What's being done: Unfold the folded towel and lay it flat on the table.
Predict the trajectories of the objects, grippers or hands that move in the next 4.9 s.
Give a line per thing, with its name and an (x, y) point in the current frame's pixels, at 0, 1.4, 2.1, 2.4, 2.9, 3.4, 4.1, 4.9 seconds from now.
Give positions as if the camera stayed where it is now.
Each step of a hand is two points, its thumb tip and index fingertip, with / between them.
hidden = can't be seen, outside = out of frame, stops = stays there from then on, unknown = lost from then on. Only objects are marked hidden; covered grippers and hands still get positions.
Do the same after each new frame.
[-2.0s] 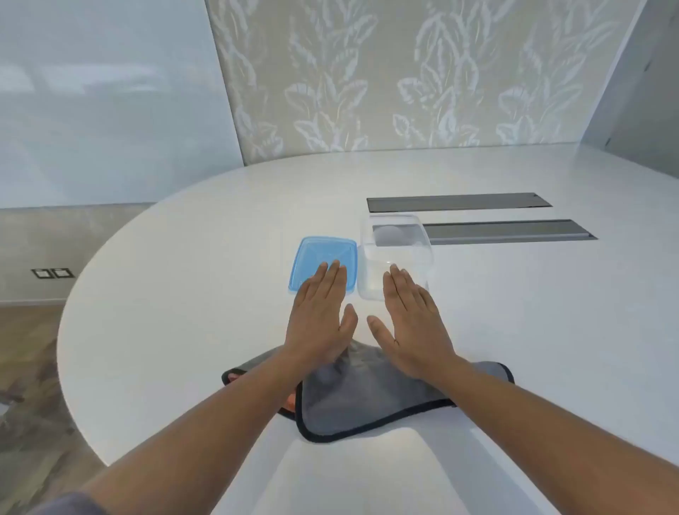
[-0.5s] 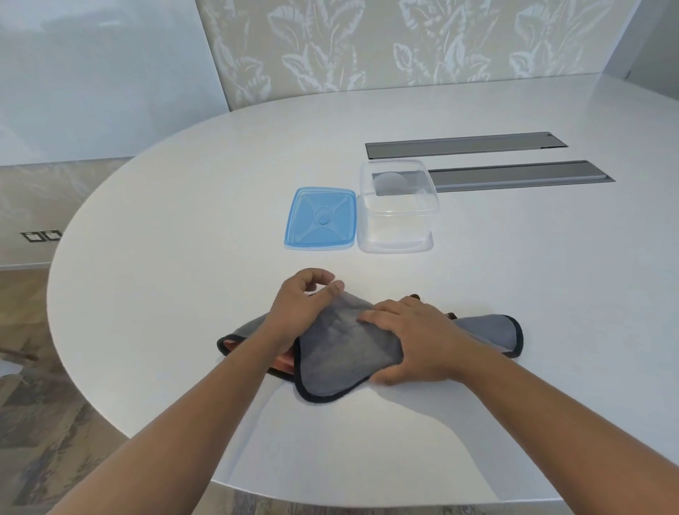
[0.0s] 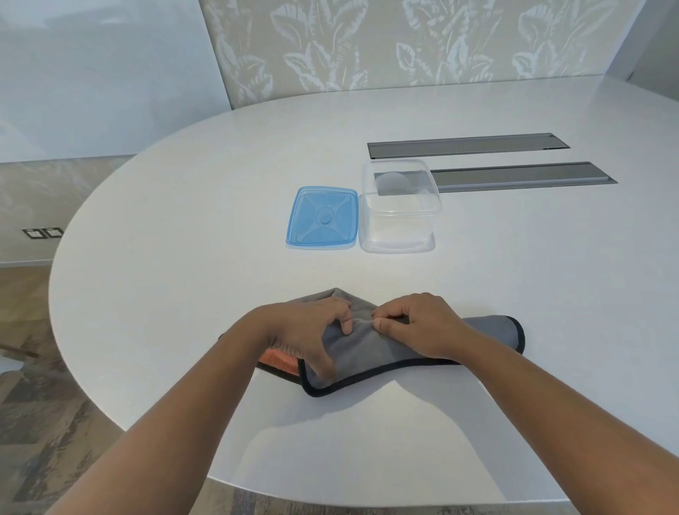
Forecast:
orange and gray towel with black trim: (368, 342) (369, 335) (365, 330) (360, 332) (361, 335) (357, 328) (355, 321) (353, 317)
left hand: (335, 379)/(349, 334) (342, 304)/(333, 312) (330, 296)/(320, 270) (300, 294)/(293, 265) (298, 313)/(298, 258) (418, 381)/(401, 355) (395, 325)/(395, 337) (391, 322)/(392, 329)
right hand: (376, 319)/(376, 330) (391, 280)/(394, 274) (437, 274)/(440, 259) (398, 316)/(411, 302) (409, 332)/(400, 314) (414, 312)/(420, 314) (417, 379)/(425, 340) (425, 306)/(423, 311)

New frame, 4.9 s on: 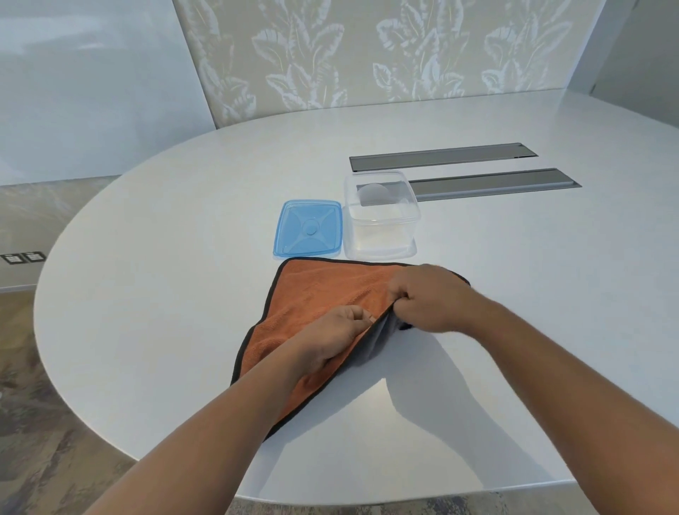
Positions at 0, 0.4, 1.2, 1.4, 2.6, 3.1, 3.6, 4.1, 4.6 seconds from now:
orange and gray towel with black trim: (339, 321) (360, 340) (364, 357) stops
left hand: (376, 324)/(378, 331) (395, 357)/(387, 337) (450, 439)/(417, 391) (465, 445)/(437, 407) (328, 304)/(305, 276) (327, 302)/(303, 276) (328, 303)/(304, 276) (335, 306)/(314, 277) (335, 301)/(312, 274)
right hand: (407, 306)/(406, 311) (413, 346)/(425, 352) (415, 356)/(395, 300) (393, 327)/(391, 299) (412, 294)/(423, 282) (415, 309)/(442, 281) (392, 306)/(409, 274) (394, 306)/(424, 282) (384, 296)/(393, 269)

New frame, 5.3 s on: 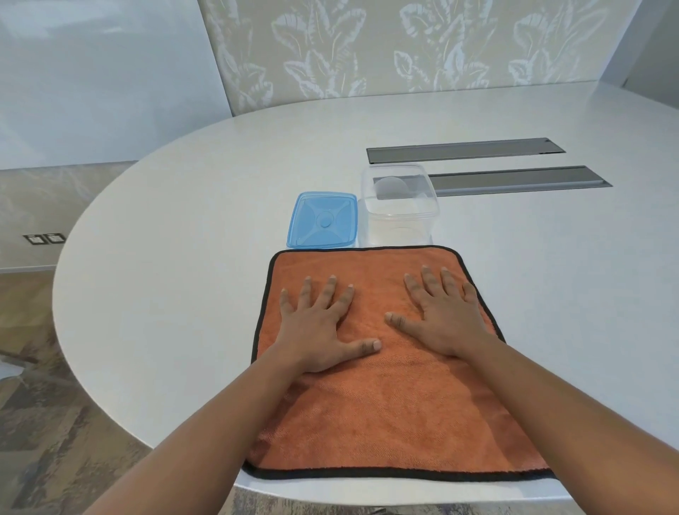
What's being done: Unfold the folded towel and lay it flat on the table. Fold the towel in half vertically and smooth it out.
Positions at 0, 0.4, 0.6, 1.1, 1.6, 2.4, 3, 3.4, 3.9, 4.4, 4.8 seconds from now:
orange and gray towel with black trim: (383, 359) (383, 359) (383, 359) (383, 359) (381, 361) (380, 357) (383, 362) (383, 370) (376, 340) (376, 326) (376, 329)
left hand: (376, 341)/(352, 281) (396, 379)/(379, 298) (412, 356)/(394, 293) (392, 310)/(379, 282) (282, 261)/(286, 257) (274, 257)/(282, 248) (282, 266)/(279, 262) (294, 281)/(280, 299) (285, 266)/(286, 273) (276, 265)/(288, 262) (260, 264)/(279, 254)
right hand: (391, 313)/(408, 270) (390, 314)/(407, 271) (393, 312)/(409, 271) (391, 312)/(409, 271) (441, 265)/(444, 266) (462, 256)/(450, 251) (454, 261)/(455, 262) (447, 282)/(449, 292) (455, 265)/(448, 274) (459, 250)/(448, 252) (502, 232)/(479, 252)

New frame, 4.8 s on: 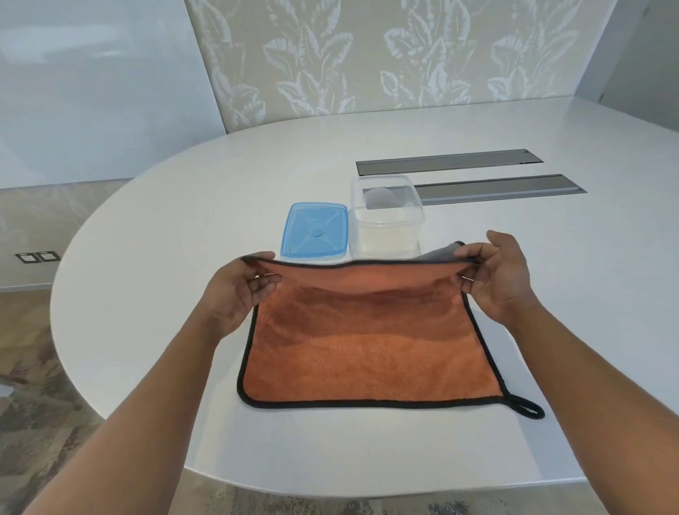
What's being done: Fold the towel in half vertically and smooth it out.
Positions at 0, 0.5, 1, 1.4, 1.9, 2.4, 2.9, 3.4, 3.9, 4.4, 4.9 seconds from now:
orange and gray towel with black trim: (366, 329) (368, 342) (370, 347) (371, 349) (373, 349) (364, 336) (363, 315) stops
left hand: (255, 271)/(274, 261) (271, 297)/(274, 279) (281, 332)/(276, 299) (282, 359)/(271, 312) (335, 324)/(315, 293) (368, 332)/(359, 297) (378, 331)/(361, 280) (398, 338)/(385, 290) (412, 362)/(402, 300) (415, 351)/(415, 348) (416, 358)/(411, 352)
right hand: (480, 234)/(460, 254) (453, 298)/(445, 270) (463, 337)/(458, 318) (471, 361)/(461, 339) (429, 323)/(445, 304) (390, 317)/(398, 288) (385, 303)/(399, 272) (404, 302)/(415, 277) (456, 296)/(449, 299) (462, 293)/(451, 291) (415, 297)/(407, 295)

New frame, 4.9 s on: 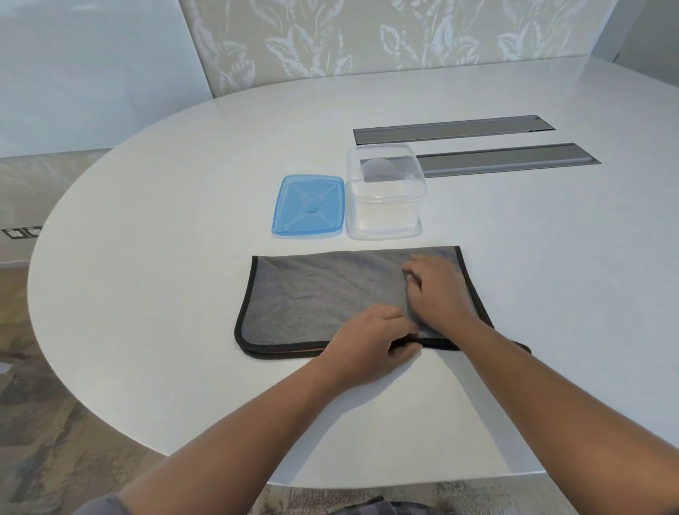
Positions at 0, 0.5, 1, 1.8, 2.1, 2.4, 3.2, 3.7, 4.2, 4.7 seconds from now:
left hand: (415, 343)/(410, 336) (326, 350)/(328, 336) (310, 347)/(325, 334) (310, 343)/(327, 334) (310, 346)/(327, 331) (343, 336)/(348, 326) (316, 348)/(331, 343) (383, 333)/(380, 301) (358, 303)/(355, 279) (325, 286)/(288, 255)
right hand: (415, 278)/(406, 275) (412, 277)/(403, 272) (413, 277)/(404, 272) (410, 277)/(403, 271) (411, 277)/(403, 270) (410, 277)/(402, 271) (409, 278)/(402, 271) (408, 279)/(402, 271) (372, 292)/(387, 269) (369, 292)/(386, 260)

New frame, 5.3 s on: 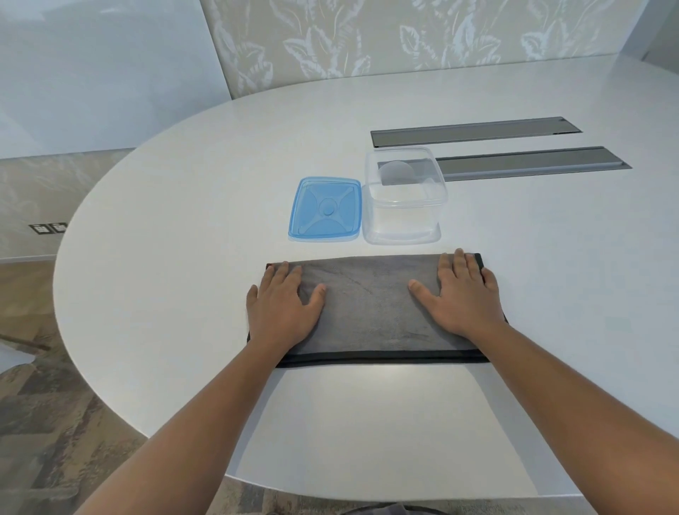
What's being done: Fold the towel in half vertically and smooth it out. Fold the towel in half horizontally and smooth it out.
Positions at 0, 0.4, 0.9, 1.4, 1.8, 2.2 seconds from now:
left hand: (322, 284)/(296, 264) (338, 300)/(306, 263) (287, 277)/(267, 276) (284, 280)/(275, 276) (298, 286)/(265, 272) (292, 273)/(282, 264)
right hand: (414, 280)/(447, 253) (420, 289)/(441, 259) (377, 253)/(381, 241) (381, 243)/(378, 239) (376, 243)/(374, 242) (365, 245)/(376, 236)

